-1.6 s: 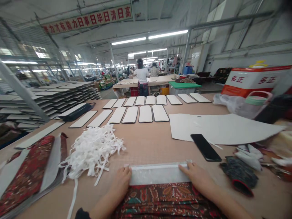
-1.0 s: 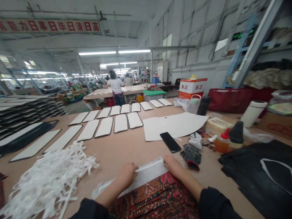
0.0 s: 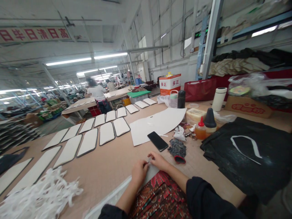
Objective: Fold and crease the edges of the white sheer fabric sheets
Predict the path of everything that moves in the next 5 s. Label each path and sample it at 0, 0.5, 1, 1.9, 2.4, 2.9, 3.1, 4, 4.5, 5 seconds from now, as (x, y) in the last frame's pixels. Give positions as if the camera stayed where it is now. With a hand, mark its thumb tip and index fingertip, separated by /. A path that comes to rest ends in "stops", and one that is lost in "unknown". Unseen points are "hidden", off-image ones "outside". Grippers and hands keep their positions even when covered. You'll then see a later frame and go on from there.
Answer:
white sheer fabric sheet: (124, 189) (126, 188) (126, 188) (125, 189) (124, 190) (120, 193) (132, 189) (127, 196) stops
left hand: (147, 165)/(147, 165) (148, 166)/(149, 164) (148, 168)/(149, 164) (148, 168)/(149, 165) (146, 168)/(146, 167) (141, 177)/(142, 174) (129, 188)/(131, 184) outside outside outside/(82, 217)
right hand: (153, 162)/(148, 157) (150, 159)/(149, 160) (150, 159)/(150, 161) (150, 159)/(149, 159) (151, 161)/(147, 163) (151, 169)/(147, 170) (151, 171)/(148, 172) (104, 211)/(101, 216) outside (97, 215)/(96, 214)

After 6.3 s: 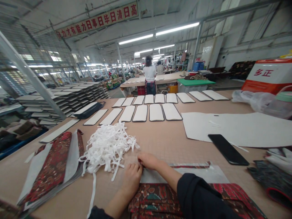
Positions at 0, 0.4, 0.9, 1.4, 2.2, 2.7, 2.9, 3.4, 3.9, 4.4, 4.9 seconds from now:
white sheer fabric sheet: (179, 171) (179, 171) (181, 173) (173, 173) (178, 176) hidden hidden hidden hidden hidden hidden
white sheer fabric sheet: hidden hidden hidden hidden hidden (184, 177) (183, 174) (177, 175) stops
narrow white tape strip: hidden hidden hidden hidden hidden hidden hidden hidden (159, 136) (209, 137) (219, 143)
left hand: (140, 171)/(142, 166) (140, 170)/(143, 167) (140, 169)/(144, 167) (152, 165)/(152, 166) (175, 203)/(178, 208) (176, 174)/(176, 167) (160, 172)/(163, 164) (129, 151)/(131, 145) (125, 147)/(128, 144) (144, 143)/(146, 138) (194, 157)/(190, 160)
right hand: (142, 163)/(139, 163) (142, 162)/(141, 163) (147, 166)/(147, 167) (199, 167)/(196, 167) (199, 170)/(193, 168) (201, 179)/(195, 163) (211, 167)/(205, 164) (140, 148)/(138, 147) (180, 129)/(180, 129) (211, 129)/(214, 130) (231, 134)/(233, 136)

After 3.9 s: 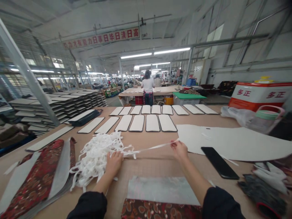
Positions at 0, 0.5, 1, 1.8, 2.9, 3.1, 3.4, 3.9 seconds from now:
narrow white tape strip: (155, 147) (201, 150) (209, 155) (168, 178) (169, 181) stops
left hand: (121, 158)/(124, 155) (141, 154)/(142, 149) (187, 169)/(184, 172) (157, 175)/(155, 173) (135, 181)/(135, 184) (135, 180)/(135, 183) (135, 180)/(135, 183) (138, 181)/(140, 182)
right hand: (175, 141)/(175, 141) (202, 142)/(205, 143) (219, 147)/(221, 149) (166, 180)/(161, 176) (174, 180)/(176, 185) (174, 179)/(176, 185) (174, 179)/(176, 184) (174, 178)/(175, 182)

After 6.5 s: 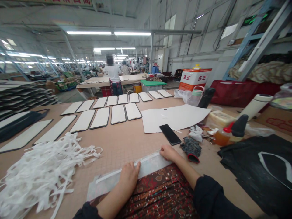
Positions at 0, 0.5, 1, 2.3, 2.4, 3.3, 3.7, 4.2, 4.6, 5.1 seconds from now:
white sheer fabric sheet: (141, 168) (141, 168) (134, 172) (131, 164) (131, 164) (132, 165) (131, 165) (128, 168) (136, 169) (131, 173)
narrow white tape strip: (136, 162) (135, 164) (131, 167) (135, 161) (135, 161) (134, 161) (133, 162) (129, 165) hidden hidden
left hand: (132, 171)/(139, 163) (133, 171)/(139, 163) (102, 191)/(111, 181) (159, 153)/(159, 154) (160, 153)/(160, 155) (158, 155)/(160, 152) (158, 156)/(160, 153) (152, 157)/(153, 158) (139, 166)/(141, 166) (100, 188)/(103, 186)
right hand: (162, 153)/(161, 155) (161, 151)/(160, 151) (161, 160)/(156, 160) (162, 148)/(161, 148) (162, 149)/(160, 148) (161, 147)/(159, 147) (161, 146)/(159, 145) (160, 154)/(156, 155) (160, 159)/(157, 161) (160, 160)/(156, 163)

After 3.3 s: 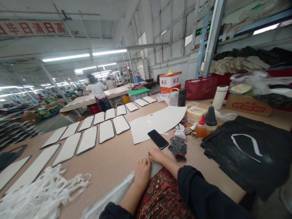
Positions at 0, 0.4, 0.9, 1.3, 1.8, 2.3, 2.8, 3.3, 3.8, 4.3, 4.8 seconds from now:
white sheer fabric sheet: (128, 185) (127, 186) (122, 191) (130, 191) (120, 201) (126, 199) (127, 199) (126, 196) stops
narrow white tape strip: (125, 180) (124, 182) (120, 187) hidden hidden hidden hidden hidden hidden hidden hidden
left hand: (148, 166)/(150, 162) (148, 167)/(150, 163) (143, 170)/(144, 171) (130, 185)/(133, 184) outside outside outside outside outside outside outside
right hand: (151, 157)/(150, 156) (151, 155)/(149, 155) (150, 165)/(146, 167) (150, 170)/(148, 172) (149, 171)/(148, 176) outside outside (90, 217)/(85, 217) (88, 217)/outside (85, 217)/outside (88, 212)/(85, 215)

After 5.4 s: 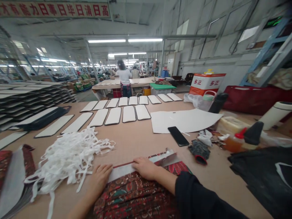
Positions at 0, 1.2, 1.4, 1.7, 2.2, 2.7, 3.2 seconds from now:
white sheer fabric sheet: (136, 167) (155, 176) (155, 176) (147, 176) (144, 172) (145, 174) (145, 175)
stack of red patterned fabric pieces: (144, 195) (149, 203) (147, 197) (147, 191) (146, 185) (146, 193) (154, 204)
left hand: (106, 174)/(113, 169) (143, 205)/(144, 197) (142, 198)/(141, 196) (141, 182)/(140, 180) (138, 178)/(137, 177) (121, 172)/(121, 174) (133, 170)/(133, 163)
right hand: (136, 170)/(133, 168) (158, 197)/(156, 197) (154, 196)/(154, 196) (155, 176)/(153, 179) (147, 171)/(147, 174) (145, 167)/(146, 169) (144, 183)/(141, 169)

